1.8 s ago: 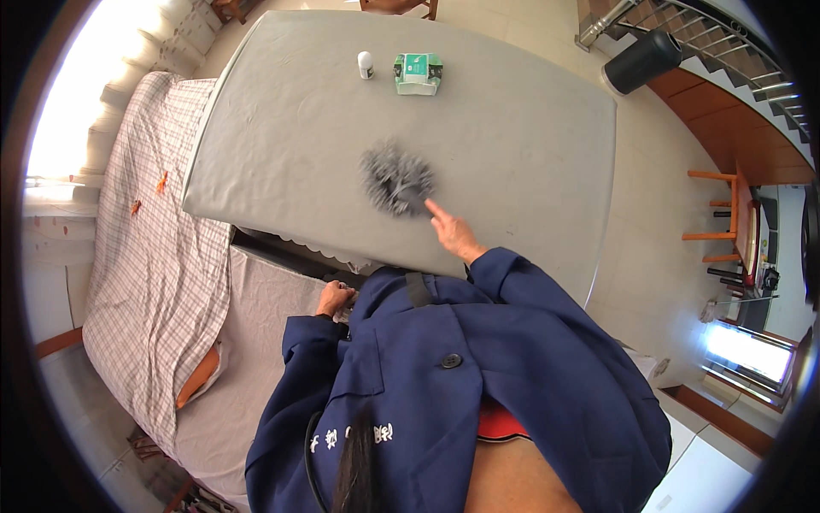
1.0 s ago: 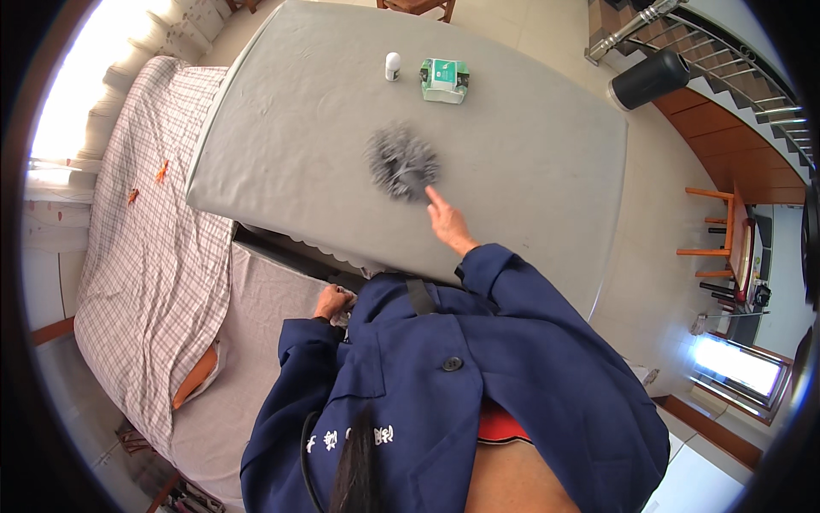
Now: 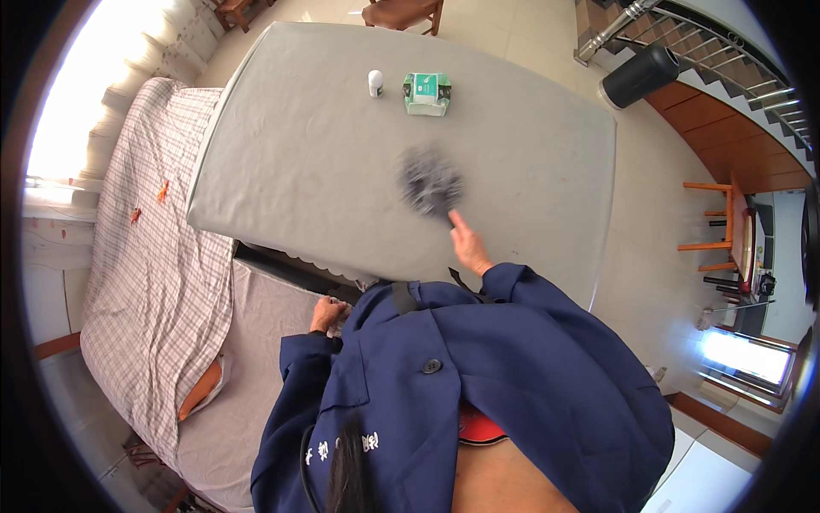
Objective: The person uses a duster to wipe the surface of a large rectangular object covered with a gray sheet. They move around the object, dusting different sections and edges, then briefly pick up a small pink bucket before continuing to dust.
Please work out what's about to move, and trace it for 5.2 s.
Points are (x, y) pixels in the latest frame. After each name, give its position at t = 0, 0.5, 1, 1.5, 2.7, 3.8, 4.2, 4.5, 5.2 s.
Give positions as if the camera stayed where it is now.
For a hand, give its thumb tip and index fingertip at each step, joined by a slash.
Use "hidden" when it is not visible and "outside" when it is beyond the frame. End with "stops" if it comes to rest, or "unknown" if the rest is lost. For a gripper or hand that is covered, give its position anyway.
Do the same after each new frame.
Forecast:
gray fluffy duster: (433, 186) (395, 210) (604, 278) (418, 269) (446, 235) (406, 221) (529, 158) (623, 248) (425, 208)
small crumpled gray cloth: (338, 324) hidden hidden hidden (362, 284) hidden hidden hidden (376, 307)
left hand: (343, 304)/(335, 305) (344, 312)/(336, 313) (358, 284)/(348, 281) (355, 284)/(345, 281) (390, 269)/(361, 257) (394, 272)/(365, 259) (396, 271)/(367, 260) (396, 272)/(367, 262) (384, 285)/(364, 282)
right hand: (454, 232)/(453, 213) (434, 249)/(427, 228) (581, 302)/(591, 299) (464, 308)/(456, 289) (485, 264)/(479, 247) (458, 240)/(447, 224) (541, 195)/(544, 184) (601, 247)/(607, 246) (452, 248)/(449, 231)

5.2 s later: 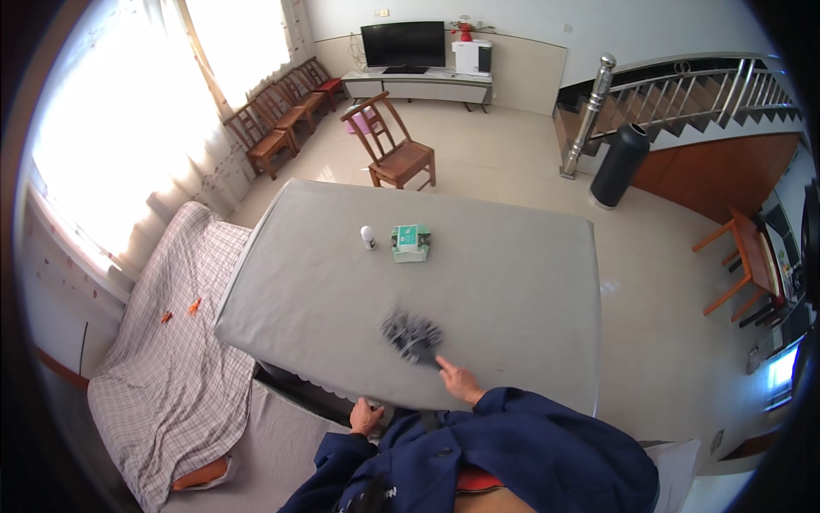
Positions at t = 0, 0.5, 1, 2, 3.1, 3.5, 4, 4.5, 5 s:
gray fluffy duster: (415, 340) (413, 327) (354, 367) (314, 375) (296, 317) (321, 270) (267, 371) (347, 244) (240, 322)
small crumpled gray cloth: (378, 428) hidden hidden hidden (295, 414) (288, 445) (299, 454) (268, 419) (269, 435)
left hand: (385, 409)/(367, 406) (371, 442)/(360, 444) (347, 423)/(337, 425) (331, 439)/(326, 442) (296, 394)/(293, 398) (281, 427)/(283, 433) (294, 434)/(295, 442) (266, 398)/(263, 403) (266, 417)/(266, 423)
right hand: (442, 373)/(439, 358) (451, 350)/(446, 335) (399, 381)/(388, 369) (359, 368)/(348, 363) (333, 328)/(326, 320) (335, 297)/(335, 285) (300, 366)/(293, 361) (353, 272)/(360, 264) (263, 337)/(259, 328)

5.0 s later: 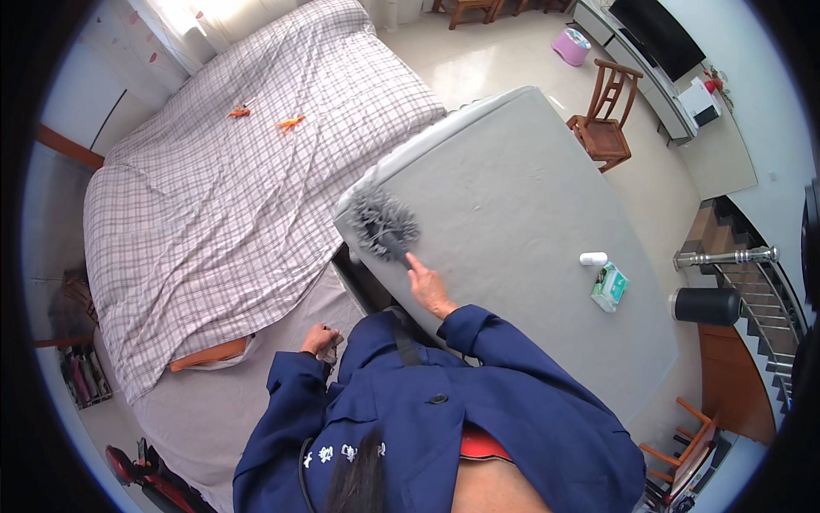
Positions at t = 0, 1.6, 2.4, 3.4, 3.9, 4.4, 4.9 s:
gray fluffy duster: (384, 228) (380, 242) (473, 185) (530, 248) (481, 323) (552, 433) (538, 382)
small crumpled gray cloth: (329, 353) (312, 239) (314, 276) (321, 253) (397, 248) (412, 274) (437, 291)
left hand: (337, 332)/(329, 333) (326, 214)/(315, 212) (330, 261)/(323, 259) (339, 233)/(332, 229) (424, 246)/(418, 236) (440, 276)/(434, 262) (456, 305)/(452, 289)
right hand: (411, 271)/(410, 253) (420, 289)/(419, 269) (472, 229)/(480, 216) (500, 287)/(512, 282) (468, 377)/(478, 363) (518, 441)/(526, 439) (516, 419)/(527, 409)

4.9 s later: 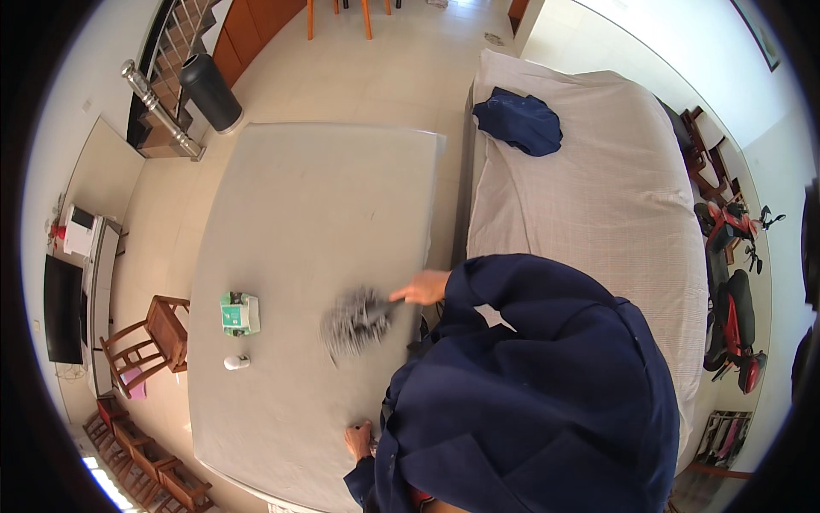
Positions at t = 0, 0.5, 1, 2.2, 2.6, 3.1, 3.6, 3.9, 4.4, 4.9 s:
gray fluffy duster: (360, 318) (417, 152) (361, 282) (391, 246) (422, 165) (348, 342) (300, 214) (401, 144) (429, 156) (394, 327)
right hand: (409, 300)/(392, 297) (430, 183)/(432, 174) (411, 266)/(396, 263) (446, 242)/(433, 233) (435, 194)/(438, 183) (398, 318)/(380, 318) (336, 219)/(328, 212) (421, 168)/(423, 160) (447, 188)/(450, 177) (445, 297)/(428, 294)

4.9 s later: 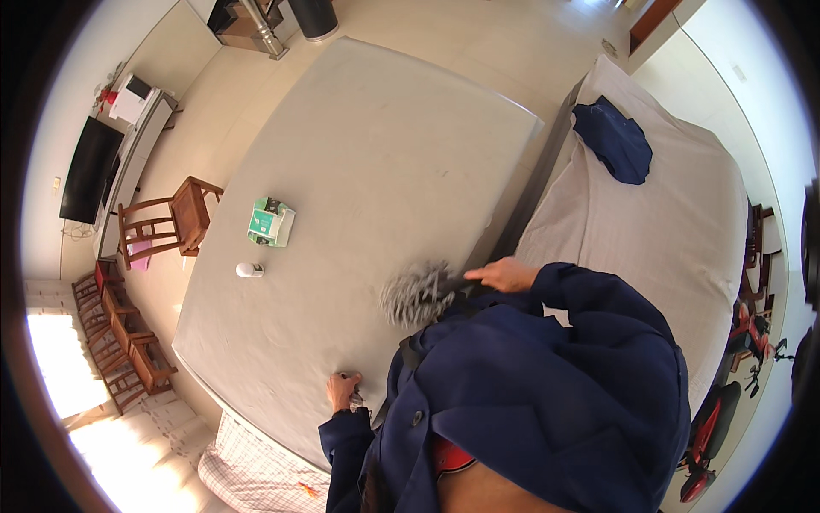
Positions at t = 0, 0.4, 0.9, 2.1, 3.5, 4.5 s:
gray fluffy duster: (424, 292) (523, 136) (368, 290) (343, 249) (304, 352) (328, 354)
small crumpled gray cloth: (356, 398) (356, 396) (358, 393) (365, 398) (394, 460) (392, 461)
left hand: (359, 377)/(348, 382) (360, 376)/(349, 381) (360, 376)/(350, 380) (363, 372)/(350, 376) (379, 450)/(375, 451) (382, 448)/(380, 449)
right hand: (487, 282)/(472, 273) (528, 174)/(532, 166) (425, 294)/(409, 285) (386, 278)/(379, 262) (340, 335)/(325, 330) (379, 348)/(364, 339)

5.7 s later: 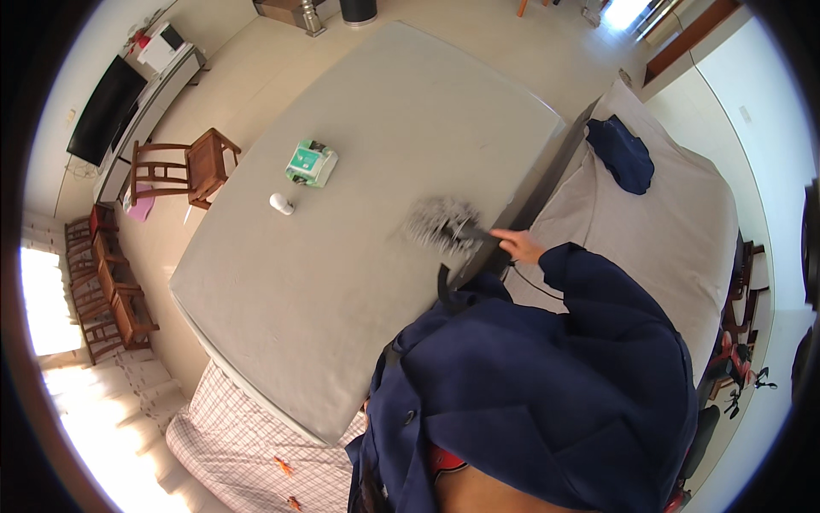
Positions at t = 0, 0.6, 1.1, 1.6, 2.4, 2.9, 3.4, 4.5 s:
gray fluffy duster: (447, 227) (535, 116) (447, 187) (473, 114) (450, 194) (355, 234) (403, 306) (511, 87)
small crumpled gray cloth: hidden hidden (384, 356) (387, 351) (388, 360) (393, 386) (391, 388) (464, 270)
left hand: (376, 387)/(373, 391) (382, 373)/(377, 379) (380, 335)/(376, 342) (380, 332)/(375, 338) (386, 332)/(375, 334) (392, 361)/(383, 362) (391, 366)/(385, 366) (469, 242)/(456, 245)
right hand: (502, 243)/(493, 231) (534, 142)/(538, 139) (501, 206)/(492, 195) (482, 145)/(485, 137) (499, 213)/(492, 199) (399, 255)/(391, 242) (463, 293)/(445, 287) (536, 116)/(534, 109)

